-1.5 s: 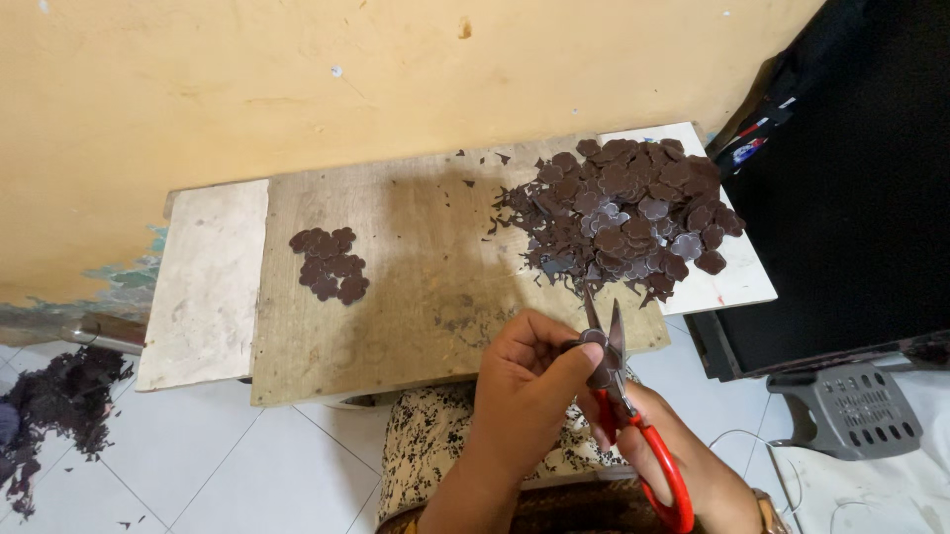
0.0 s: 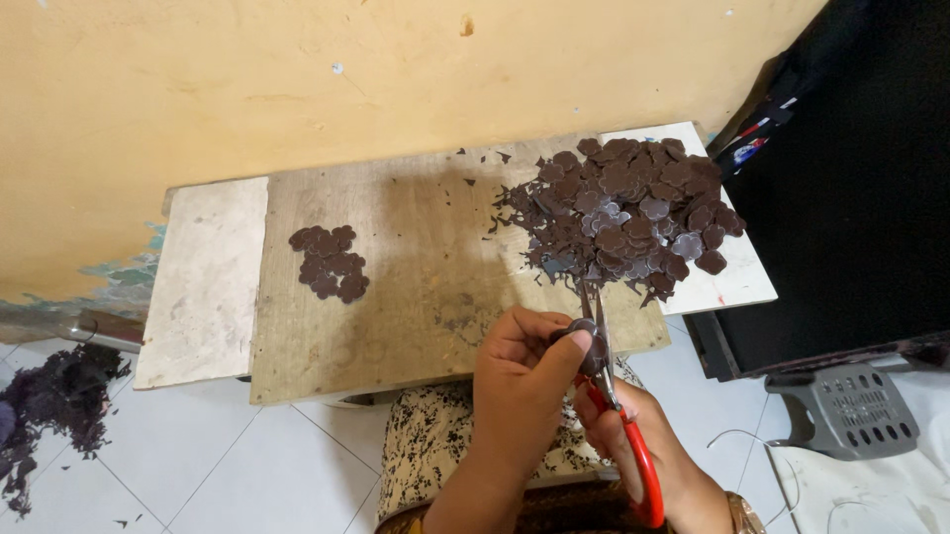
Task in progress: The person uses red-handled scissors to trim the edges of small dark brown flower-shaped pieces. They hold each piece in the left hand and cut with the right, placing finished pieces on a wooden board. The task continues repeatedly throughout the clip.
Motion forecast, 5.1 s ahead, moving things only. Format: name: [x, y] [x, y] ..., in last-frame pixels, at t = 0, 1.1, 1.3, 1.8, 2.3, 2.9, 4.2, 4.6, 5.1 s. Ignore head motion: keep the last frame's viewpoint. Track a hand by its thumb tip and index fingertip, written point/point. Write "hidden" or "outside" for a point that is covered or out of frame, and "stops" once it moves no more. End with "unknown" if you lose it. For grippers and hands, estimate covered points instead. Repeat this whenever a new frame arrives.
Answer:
red-handled scissors: [613, 403] [626, 371] [634, 289] [632, 368] [621, 370] [631, 362] [633, 373] [649, 379] [648, 377]
dark brown flower-shaped piece: [582, 338] [570, 285] [594, 208] [577, 285] [562, 288] [570, 278] [573, 271] [585, 294] [586, 295]
left hand: [578, 337]/[565, 337] [590, 295]/[585, 290] [613, 202]/[610, 193] [599, 291]/[586, 275] [587, 294]/[572, 277] [589, 286]/[578, 268] [584, 285]/[575, 274] [599, 307]/[587, 295] [602, 305]/[587, 296]
right hand: [613, 406]/[587, 424] [623, 382]/[597, 399] [639, 305]/[605, 343] [631, 376]/[589, 393] [621, 380]/[582, 389] [637, 366]/[607, 394] [634, 379]/[594, 397] [641, 384]/[610, 399] [636, 389]/[615, 393]

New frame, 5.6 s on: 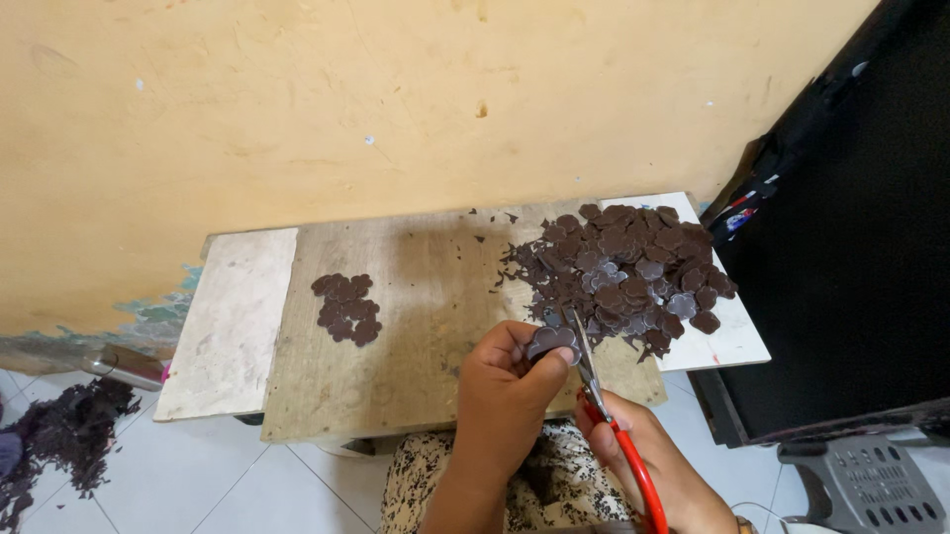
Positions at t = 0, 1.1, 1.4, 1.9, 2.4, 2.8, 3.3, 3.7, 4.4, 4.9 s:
left hand: [563, 353]/[556, 350] [575, 351]/[583, 350] [575, 349]/[581, 349] [577, 350]/[585, 350] [572, 350]/[578, 348] [573, 351]/[581, 356] [570, 348]/[578, 350] [564, 348]/[572, 352] [558, 347]/[564, 348] [560, 350]/[558, 357]
right hand: [599, 415]/[591, 442] [600, 418]/[573, 416] [608, 412]/[578, 424] [610, 415]/[576, 424] [616, 420]/[579, 423] [610, 429]/[565, 395] [610, 420]/[561, 397] [599, 416]/[560, 407] [607, 420]/[593, 437] [601, 421]/[596, 442]

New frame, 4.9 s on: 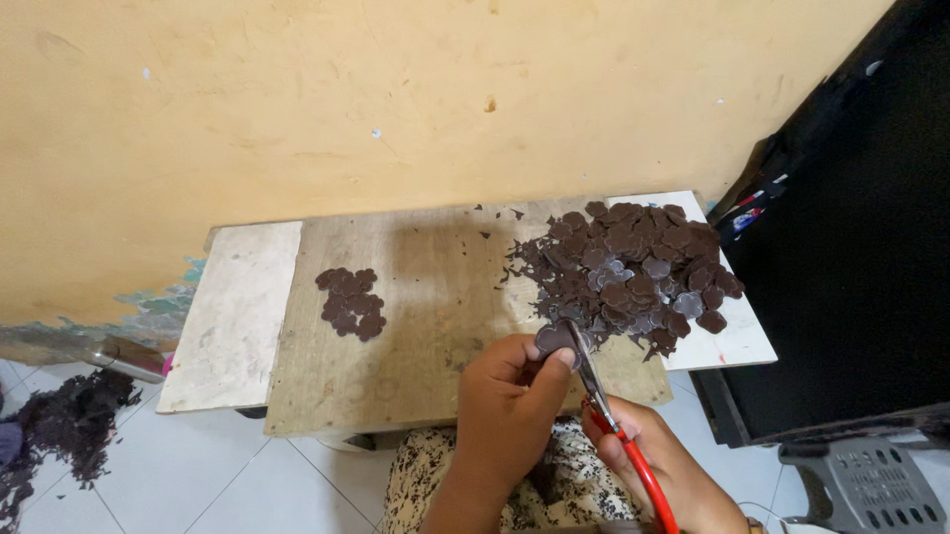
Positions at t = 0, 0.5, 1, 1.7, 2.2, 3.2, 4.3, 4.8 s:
dark brown flower-shaped piece: [557, 343] [565, 346] [569, 350] [569, 346] [568, 347] [579, 355] [570, 345] [586, 355]
left hand: [566, 357]/[565, 363] [571, 360]/[567, 370] [577, 355]/[573, 357] [576, 355]/[577, 355] [576, 354]/[574, 349] [582, 362]/[582, 346] [576, 357]/[556, 329] [586, 362]/[585, 359]
right hand: [607, 430]/[601, 449] [615, 433]/[600, 447] [616, 438]/[600, 443] [616, 431]/[599, 445] [617, 430]/[606, 445] [627, 441]/[584, 421] [616, 437]/[593, 440] [629, 442]/[584, 418]

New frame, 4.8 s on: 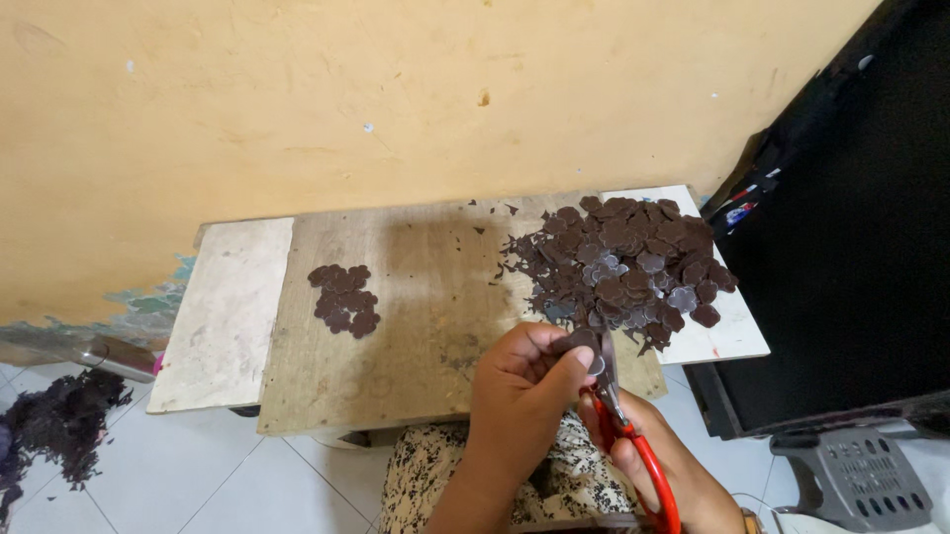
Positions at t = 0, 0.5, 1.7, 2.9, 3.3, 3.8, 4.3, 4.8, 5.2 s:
right hand: [625, 436]/[579, 414] [630, 433]/[587, 424] [620, 429]/[587, 428] [608, 418]/[602, 435] [609, 421]/[596, 435] [606, 416]/[576, 426] [612, 415]/[594, 438] [615, 427]/[598, 434] [609, 412]/[597, 428]

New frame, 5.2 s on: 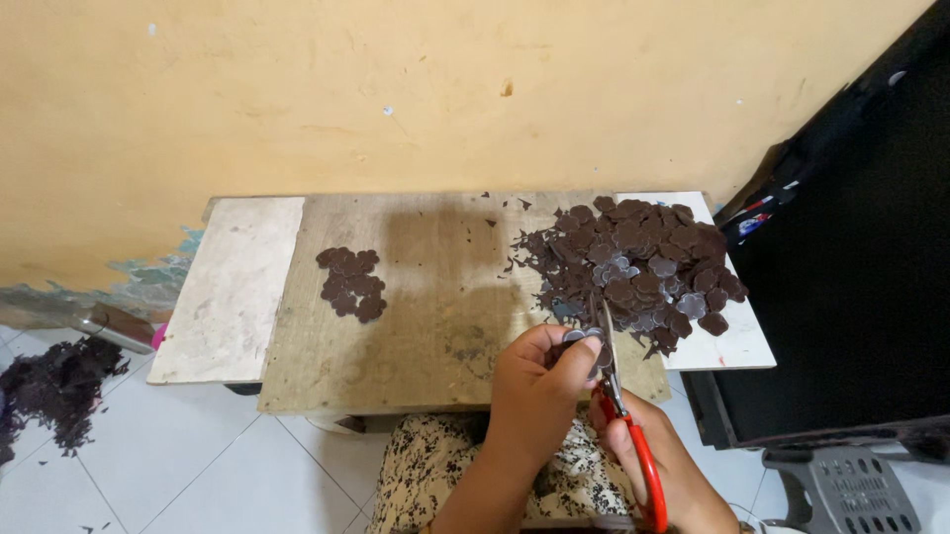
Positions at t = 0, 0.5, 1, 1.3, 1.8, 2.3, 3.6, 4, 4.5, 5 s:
dark brown flower-shaped piece: [585, 346] [582, 346] [586, 348] [585, 348] [583, 347] [584, 345] [565, 347] [565, 350] [563, 349] [576, 337]
right hand: [614, 412]/[599, 428] [614, 428]/[577, 419] [614, 423]/[591, 435] [614, 417]/[590, 432] [611, 427]/[592, 431] [609, 420]/[593, 434] [602, 420]/[600, 446] [605, 422]/[598, 445] [608, 422]/[607, 451] [611, 423]/[599, 439]

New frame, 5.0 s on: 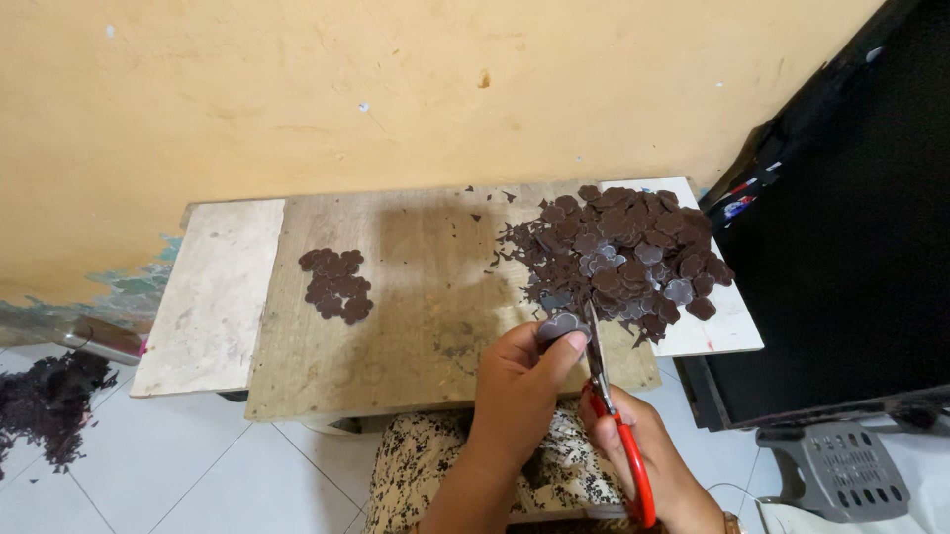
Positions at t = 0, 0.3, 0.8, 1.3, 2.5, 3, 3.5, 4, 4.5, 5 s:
left hand: [577, 342]/[580, 343] [576, 349]/[579, 348] [577, 348]/[580, 349] [567, 335]/[570, 331] [569, 342]/[571, 343] [566, 339]/[571, 336] [571, 344]/[573, 345] [563, 333]/[564, 326] [571, 342]/[565, 337] [570, 342]/[562, 339]

